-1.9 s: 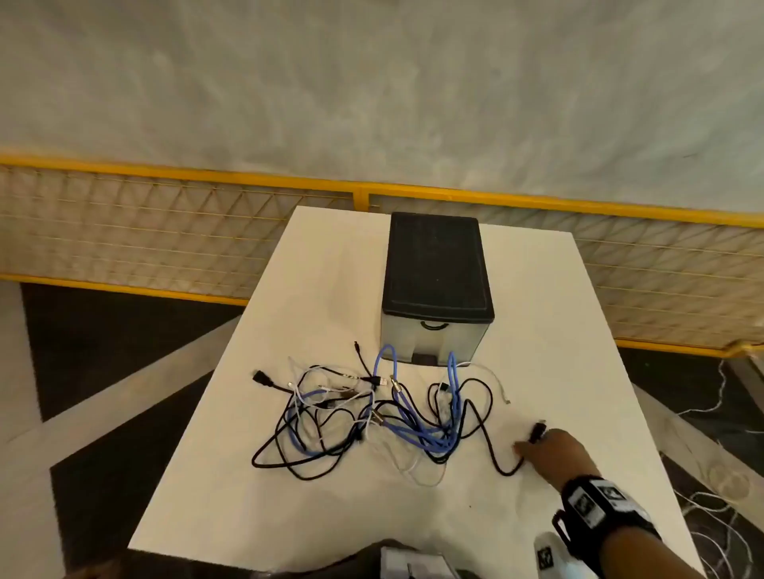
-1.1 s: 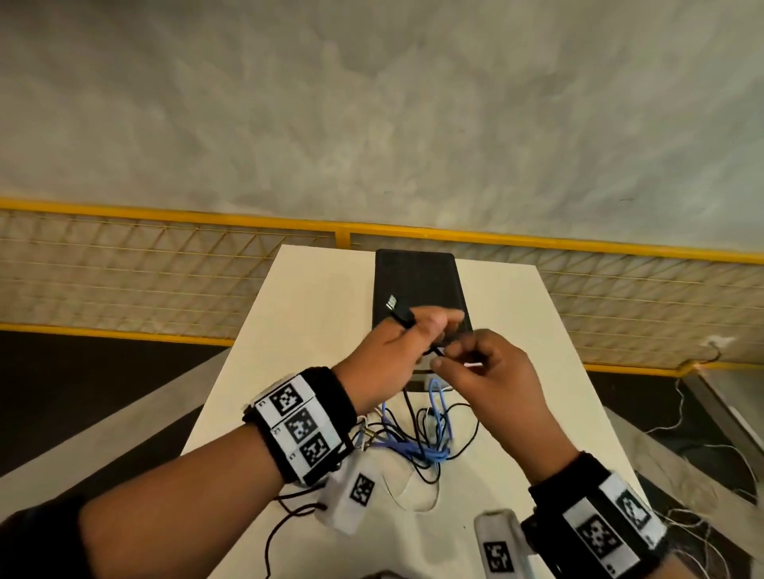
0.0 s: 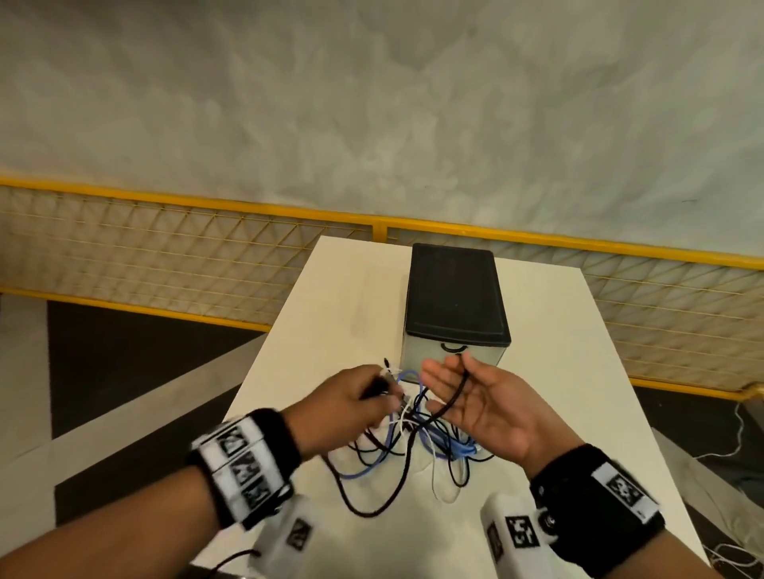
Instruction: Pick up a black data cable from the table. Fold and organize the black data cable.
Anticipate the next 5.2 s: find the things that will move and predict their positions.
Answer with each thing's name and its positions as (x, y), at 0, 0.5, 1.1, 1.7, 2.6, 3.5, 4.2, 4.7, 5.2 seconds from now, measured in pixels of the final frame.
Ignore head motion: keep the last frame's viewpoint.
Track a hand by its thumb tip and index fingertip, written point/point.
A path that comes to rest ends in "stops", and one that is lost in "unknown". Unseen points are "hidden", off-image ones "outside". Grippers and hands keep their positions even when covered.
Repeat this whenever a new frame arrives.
thick black data cable: (400, 484) (470, 456) (489, 440) (327, 520) (359, 433) (366, 387) (418, 408) (272, 531) (433, 374)
long thin black data cable: (457, 466) (457, 466) (457, 466) (457, 466) (392, 438) (397, 377) (428, 363) (407, 421) (429, 454)
left hand: (398, 398)/(399, 402) (448, 497)/(443, 479) (499, 390)/(484, 397) (393, 419)/(399, 435) (366, 324)/(388, 349) (434, 307)/(439, 310) (449, 285)/(474, 303) (370, 458)/(350, 483) (458, 396)/(456, 389)
right hand: (460, 355)/(444, 362) (459, 368)/(436, 381) (469, 351)/(449, 352) (498, 490)/(488, 484) (410, 383)/(395, 386) (446, 292)/(448, 270) (424, 352)/(393, 392) (461, 326)/(446, 327) (458, 351)/(434, 354)

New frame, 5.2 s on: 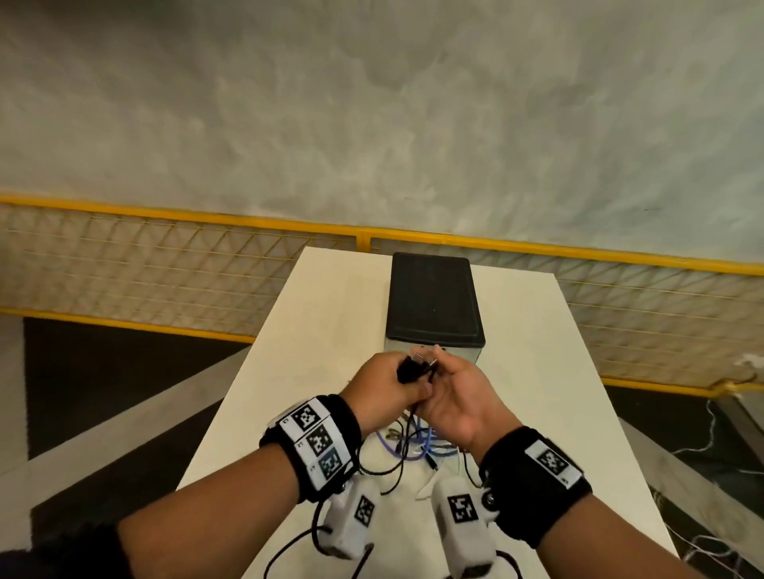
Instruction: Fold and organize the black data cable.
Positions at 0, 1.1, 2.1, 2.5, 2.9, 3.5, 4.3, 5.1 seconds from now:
thick black data cable: (408, 372) (351, 500) (320, 517) (362, 473) (345, 504) (337, 491) (325, 478) (308, 479)
long thin black data cable: (406, 448) (409, 421) (446, 444) (407, 453) (453, 435) (404, 456) (388, 525) (356, 512)
short thin black data cable: hidden hidden (357, 409) (357, 409) (357, 409) (357, 409) (357, 409) (339, 423)
left hand: (432, 392)/(430, 386) (410, 433)/(404, 429) (407, 517)/(412, 513) (414, 379)/(398, 376) (427, 480)/(416, 475) (406, 407)/(381, 410) (334, 337)/(327, 368) (313, 377)/(306, 392)
right hand: (432, 351)/(409, 354) (452, 371)/(435, 376) (471, 383)/(459, 383) (447, 379)/(440, 378) (463, 374)/(455, 378) (453, 378)/(444, 374) (413, 559)/(410, 541) (366, 428)/(371, 415)

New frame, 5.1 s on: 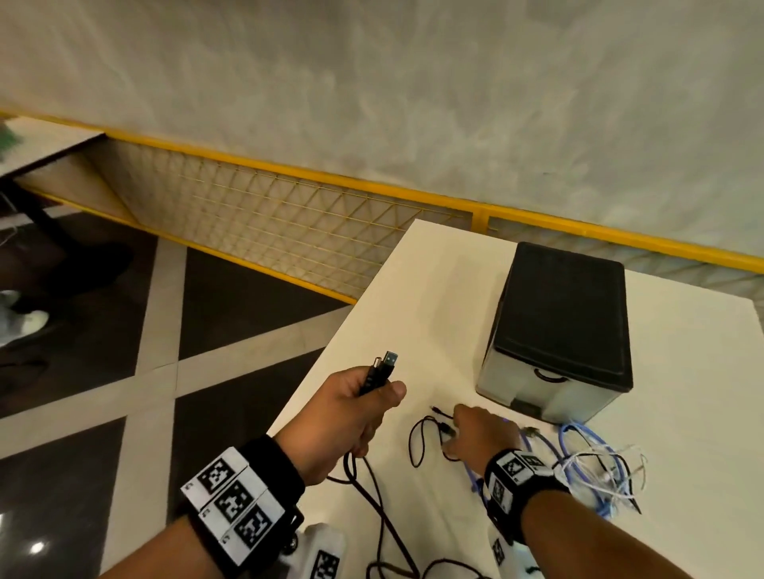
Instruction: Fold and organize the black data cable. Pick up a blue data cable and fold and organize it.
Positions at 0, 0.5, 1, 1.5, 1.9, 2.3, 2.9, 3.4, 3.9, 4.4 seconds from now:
thick black data cable: (376, 507) (398, 503) (408, 497) (474, 518) (504, 548) (530, 578) (428, 545) (397, 532) (367, 535) (416, 498)
long thin black data cable: (424, 565) (436, 562) (447, 569) outside outside outside outside outside (461, 578) (458, 573)
short thin black data cable: (420, 436) (418, 438) (439, 423) (556, 480) (590, 527) outside (468, 527) (422, 500) (354, 510) (392, 465)
thin black USB cable: outside outside outside outside outside outside outside outside (441, 427) (486, 443)
left hand: (400, 388)/(390, 402) (427, 388)/(416, 399) (437, 376)/(436, 388) (569, 366)/(572, 390) (603, 372)/(604, 403) (597, 399)/(590, 424) (445, 390)/(429, 383) (416, 354)/(392, 385) (411, 415)/(380, 435) (430, 383)/(410, 381)
right hand: (449, 439)/(457, 426) (449, 437)/(439, 420) (460, 421)/(447, 411) (596, 397)/(628, 365) (622, 380)/(644, 389) (561, 406)/(561, 456) (572, 410)/(560, 409) outside (459, 419)/(451, 409) (472, 387)/(478, 381)

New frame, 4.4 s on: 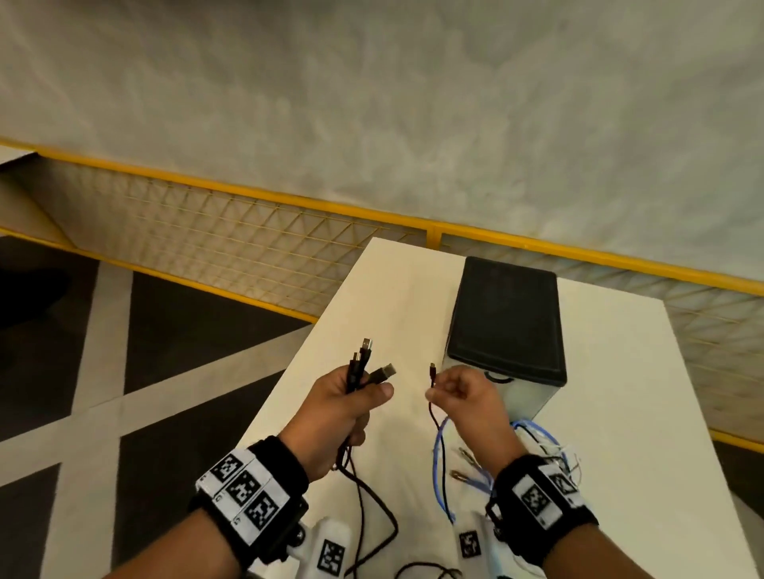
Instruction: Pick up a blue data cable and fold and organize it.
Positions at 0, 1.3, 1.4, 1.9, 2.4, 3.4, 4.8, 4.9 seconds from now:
thick black data cable: (380, 501) outside outside (440, 560) outside outside (347, 552) (321, 556)
long thin black data cable: (420, 566) outside outside outside outside outside outside outside
thin black USB cable: (441, 442) (493, 515) (477, 511) (555, 515) (528, 493) (512, 519) (457, 572) (461, 562)
left hand: (388, 391)/(369, 390) (460, 469)/(448, 487) (420, 474)/(398, 486) (528, 456)/(527, 461) (451, 545)/(443, 532) (474, 531)/(464, 523) (397, 478)/(382, 496) (399, 464)/(380, 484)
right hand: (428, 392)/(434, 386) (551, 408)/(548, 416) (555, 416)/(544, 421) (501, 430)/(480, 420) (539, 406)/(520, 417) (521, 436)/(511, 432) (599, 464)/(591, 472) (541, 468)/(532, 472)

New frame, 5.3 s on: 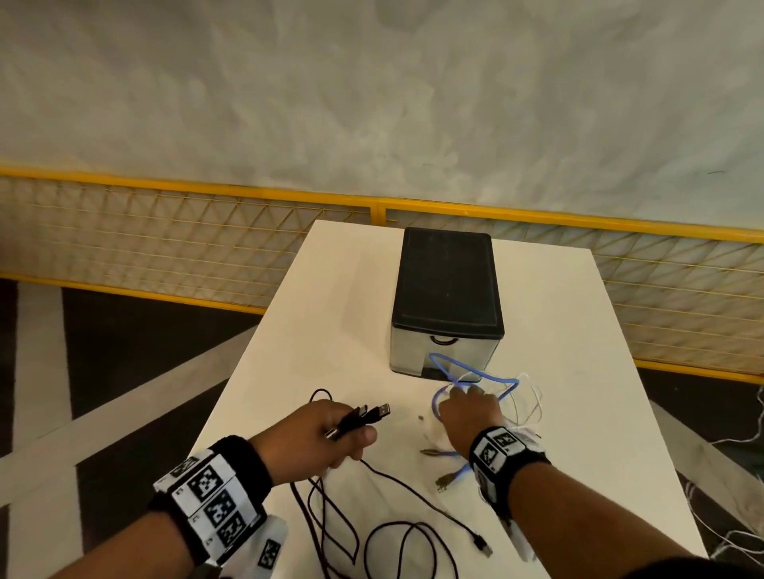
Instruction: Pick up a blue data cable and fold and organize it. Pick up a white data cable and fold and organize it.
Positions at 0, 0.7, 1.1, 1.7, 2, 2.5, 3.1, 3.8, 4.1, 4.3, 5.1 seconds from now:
thick black data cable: (310, 525) (354, 497) (435, 462) (406, 489) (336, 503) (327, 470) (300, 554) (400, 526) (294, 556) (361, 508) (324, 547)
long thin black data cable: (406, 534) (406, 537) (411, 564) (405, 570) (409, 574) (389, 561) (397, 565) outside (391, 566) stops
thin black USB cable: (412, 492) (441, 470) (461, 520) (438, 510) (427, 506) hidden hidden hidden hidden hidden hidden
blue data cable: (466, 384) (446, 437) hidden outside (396, 477) outside (460, 506) (440, 561) (417, 516) (409, 515) (406, 517)
white data cable: (519, 404) (519, 404) (519, 404) (519, 404) (519, 404) (519, 404) (519, 404) (519, 404) (519, 404) (519, 404) (434, 422)
left hand: (375, 428)/(358, 453) (396, 361)/(396, 382) (494, 313)/(500, 288) (442, 340)/(446, 373) (334, 337)/(323, 375) (413, 382)/(398, 378) (373, 537)/(372, 516) (439, 427)/(434, 426) (354, 533)/(351, 520) (377, 379)/(369, 384) (370, 506)/(368, 486)
right hand: (457, 414)/(451, 402) (480, 336)/(477, 326) (493, 286)/(501, 276) (449, 359)/(427, 380) (478, 347)/(468, 351) (452, 350)/(438, 348) (507, 341)/(486, 340) (457, 357)/(429, 367) (467, 359)/(438, 359) (457, 364)/(433, 361) (449, 374)/(436, 376)

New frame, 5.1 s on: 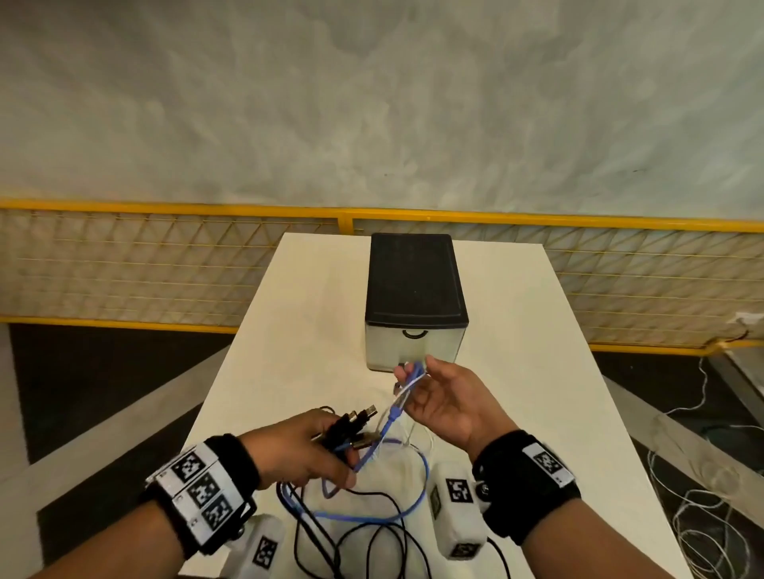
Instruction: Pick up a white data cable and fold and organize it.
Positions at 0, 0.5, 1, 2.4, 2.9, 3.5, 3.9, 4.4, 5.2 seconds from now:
thick black data cable: (316, 525) (357, 503) (355, 515) (307, 533) (388, 468) (410, 456) (400, 478) (299, 480) (289, 527)
long thin black data cable: (382, 537) (387, 542) (381, 546) (355, 545) (374, 528) (375, 532) stops
blue data cable: (382, 442) (409, 424) (421, 425) (377, 493) (385, 474) (390, 461) (384, 483) (371, 481) (383, 479)
white data cable: (412, 412) (433, 414) (450, 420) (430, 420) (448, 398) (430, 421) (419, 375) (461, 370) (465, 377)
left hand: (357, 484)/(353, 466) (415, 420)/(398, 413) (411, 454)/(403, 443) (365, 432)/(357, 457) (415, 347)/(422, 342) (411, 318)/(421, 337) (414, 348)/(409, 391) (334, 387)/(315, 400) (364, 500)/(342, 493)
right hand: (421, 361)/(408, 364) (442, 354)/(440, 347) (456, 367)/(466, 344) (463, 455)/(461, 450) (455, 339)/(448, 333) (439, 349)/(421, 379) (420, 366)/(411, 362) (465, 370)/(451, 369) (468, 358)/(459, 358)

